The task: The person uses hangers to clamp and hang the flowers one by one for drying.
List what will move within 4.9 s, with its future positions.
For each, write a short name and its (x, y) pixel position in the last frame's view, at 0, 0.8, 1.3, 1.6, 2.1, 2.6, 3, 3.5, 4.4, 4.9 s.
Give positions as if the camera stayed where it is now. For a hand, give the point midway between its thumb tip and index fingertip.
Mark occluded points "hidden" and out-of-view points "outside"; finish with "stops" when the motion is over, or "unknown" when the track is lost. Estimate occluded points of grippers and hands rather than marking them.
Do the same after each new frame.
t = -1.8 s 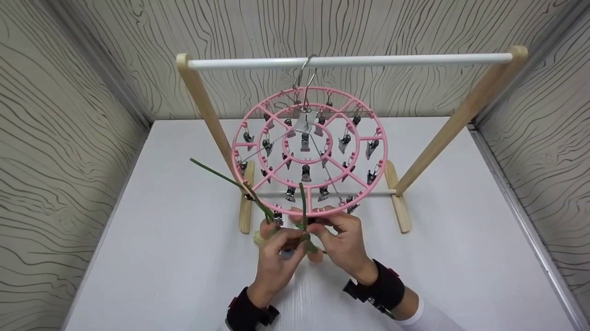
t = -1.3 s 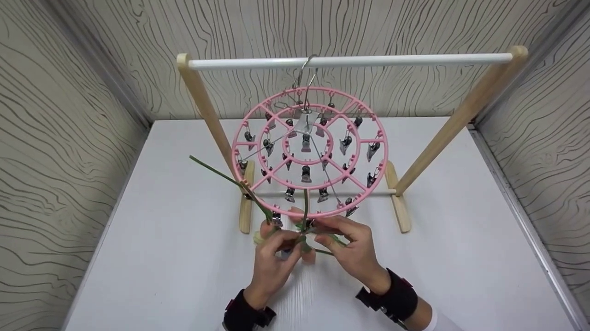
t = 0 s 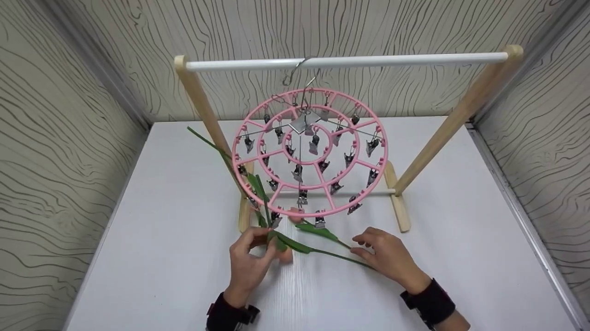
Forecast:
pink tulip with green stem: (330, 236) (330, 236) (335, 234) (342, 236) (349, 241) (351, 246) (342, 252) (336, 253) (326, 254) (321, 250)
left hand: (281, 244) (273, 240) (276, 240) (277, 239) (279, 240) (291, 249) (323, 264) (331, 264) (331, 270) (322, 267)
right hand: (359, 255) (358, 258) (366, 252) (374, 251) (383, 252) (385, 254) (380, 258) (366, 254) (357, 249) (356, 253)

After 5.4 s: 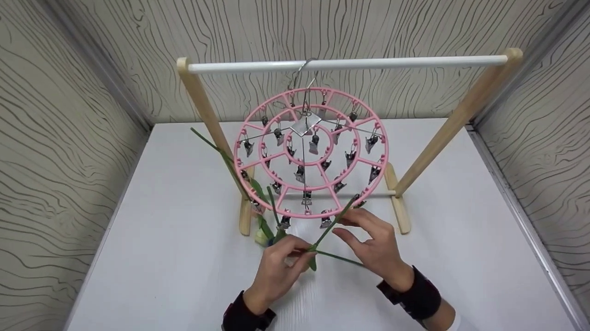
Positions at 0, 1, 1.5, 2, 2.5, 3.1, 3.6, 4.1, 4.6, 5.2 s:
pink tulip with green stem: (319, 241) (315, 234) (314, 234) (315, 235) (317, 236) (317, 236) (312, 233) (303, 233) (300, 232) (297, 232)
left hand: (321, 260) (319, 255) (318, 255) (320, 256) (323, 254) (324, 253) (318, 253) (309, 252) (305, 251) (303, 251)
right hand: (341, 232) (328, 229) (328, 231) (329, 232) (330, 233) (327, 235) (331, 241) (337, 259) (346, 265) (352, 266)

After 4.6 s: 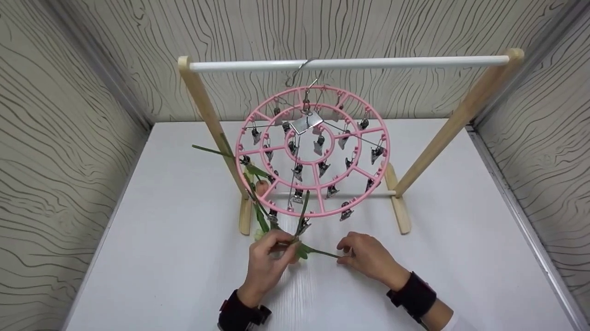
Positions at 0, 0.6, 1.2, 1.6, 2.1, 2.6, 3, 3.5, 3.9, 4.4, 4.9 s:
white tulip with green stem: (314, 251) (314, 248) (323, 243) (331, 238) (346, 234) (353, 239) (364, 239) (378, 240) (372, 251) stops
left hand: (304, 251) (302, 251) (299, 249) (297, 249) (298, 248) (299, 247) (304, 247) (331, 260) (349, 263) (357, 264) (357, 264)
right hand: (345, 265) (351, 266) (363, 260) (374, 252) (394, 245) (402, 246) (415, 246) (429, 248) (420, 255) (415, 259) (415, 258)

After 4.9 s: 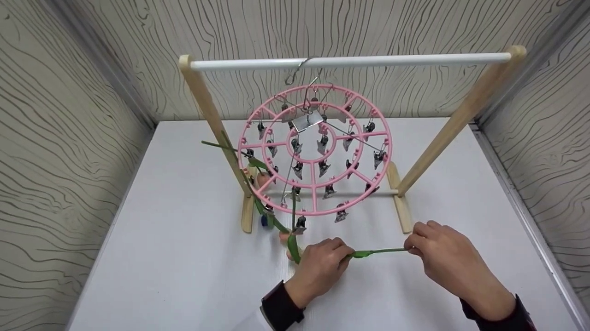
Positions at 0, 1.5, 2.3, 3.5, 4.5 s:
white tulip with green stem: (369, 252) (365, 240) (354, 235) (349, 229) (348, 226)
left hand: (360, 263) (362, 261) (358, 256) (355, 251) (353, 246)
right hand: (417, 257) (375, 245) (368, 233) (358, 218) (361, 220)

